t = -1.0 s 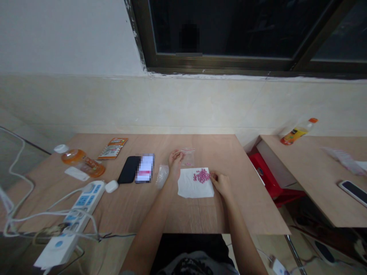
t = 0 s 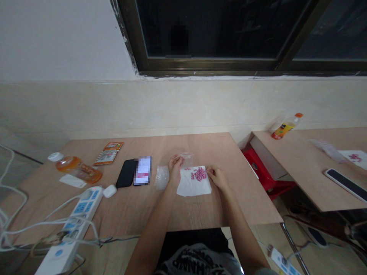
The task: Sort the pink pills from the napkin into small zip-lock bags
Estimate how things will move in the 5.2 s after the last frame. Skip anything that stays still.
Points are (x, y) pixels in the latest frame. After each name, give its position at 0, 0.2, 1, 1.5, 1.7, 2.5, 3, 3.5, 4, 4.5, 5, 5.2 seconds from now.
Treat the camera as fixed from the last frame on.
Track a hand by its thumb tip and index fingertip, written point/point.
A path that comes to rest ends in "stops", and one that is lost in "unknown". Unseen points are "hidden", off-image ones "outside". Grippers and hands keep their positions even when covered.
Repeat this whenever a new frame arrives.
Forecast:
right hand: (207, 170)/(207, 172) (202, 160)/(202, 161) (205, 166)/(205, 167) (206, 176)/(206, 176) (206, 177)/(207, 177) (207, 179)/(208, 181) (203, 167)/(202, 168) (190, 154)/(190, 155) (207, 168)/(207, 168) (207, 178)/(207, 179) (203, 162)/(202, 163) (197, 154)/(196, 154)

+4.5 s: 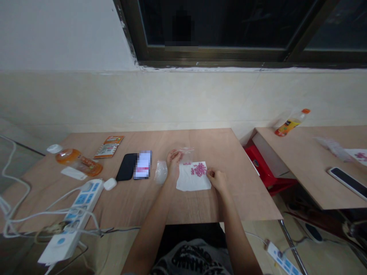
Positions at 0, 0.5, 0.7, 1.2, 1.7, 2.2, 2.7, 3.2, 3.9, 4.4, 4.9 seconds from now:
small clear zip-lock bag: (187, 156) (189, 156) (189, 156) (188, 156) (188, 155) (188, 155) (187, 157) (187, 157) (188, 157) (188, 156) (195, 152)
left hand: (181, 154)/(176, 151) (183, 154)/(178, 151) (183, 154)/(178, 151) (183, 154)/(178, 151) (182, 153)/(180, 151) (183, 151)/(183, 152) (184, 152)/(184, 153) (187, 152)/(185, 154) (188, 153)/(187, 153) (185, 153)/(183, 151) (157, 163)/(154, 161)
right hand: (208, 173)/(207, 175) (204, 158)/(203, 158) (198, 149)/(197, 149) (191, 149)/(192, 150) (195, 150)/(194, 148) (194, 151)/(194, 145) (192, 151)/(192, 143) (190, 152)/(190, 143) (189, 153)/(189, 146) (192, 151)/(191, 145) (199, 146)/(197, 140)

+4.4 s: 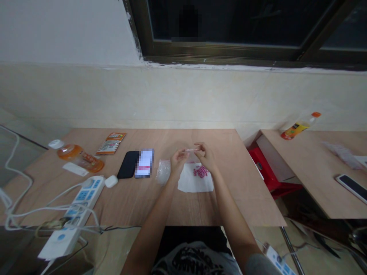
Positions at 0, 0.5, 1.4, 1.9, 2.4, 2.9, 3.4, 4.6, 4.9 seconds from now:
small clear zip-lock bag: (192, 157) (198, 153) stops
small clear zip-lock bag: (163, 171) (163, 171) (167, 166) (168, 162) (184, 160) (187, 163) (184, 162) (192, 165) (192, 166)
left hand: (188, 153)/(186, 151) (159, 162)/(156, 160) (172, 163)/(158, 159) (173, 162)/(164, 155) (191, 166)/(186, 153) (194, 167)/(188, 154) (191, 164)/(183, 153) (187, 161)/(187, 161) (187, 161)/(188, 161)
right hand: (195, 152)/(194, 145) (202, 146)/(200, 140) (209, 167)/(209, 166) (208, 172)/(208, 173) (203, 162)/(203, 163) (199, 157)/(197, 158) unknown

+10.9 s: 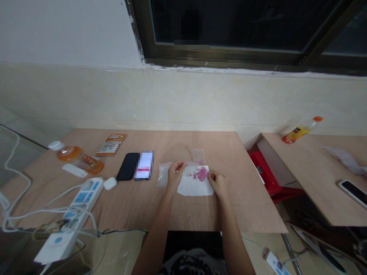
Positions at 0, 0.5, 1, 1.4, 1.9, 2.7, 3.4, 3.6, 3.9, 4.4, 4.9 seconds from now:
right hand: (208, 175)/(208, 176) (208, 171)/(208, 173) (196, 164)/(195, 166) (195, 165)/(194, 167) (209, 176)/(209, 176) (207, 176)/(206, 176) (207, 167)/(206, 168) (201, 165)/(200, 165) (196, 165)/(196, 166) (206, 173)/(206, 174) (206, 179)/(205, 179)

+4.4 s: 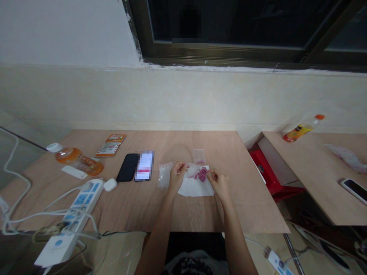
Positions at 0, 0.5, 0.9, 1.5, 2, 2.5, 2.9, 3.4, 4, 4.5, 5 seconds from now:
right hand: (207, 173)/(206, 174) (206, 179)/(206, 179) (206, 178)/(206, 179) (205, 167)/(204, 169) (198, 166)/(197, 167) (204, 178)/(205, 179) (205, 181)/(204, 181) (206, 179)/(205, 180) (199, 165)/(198, 166) (200, 166)/(199, 165) (200, 168)/(199, 173)

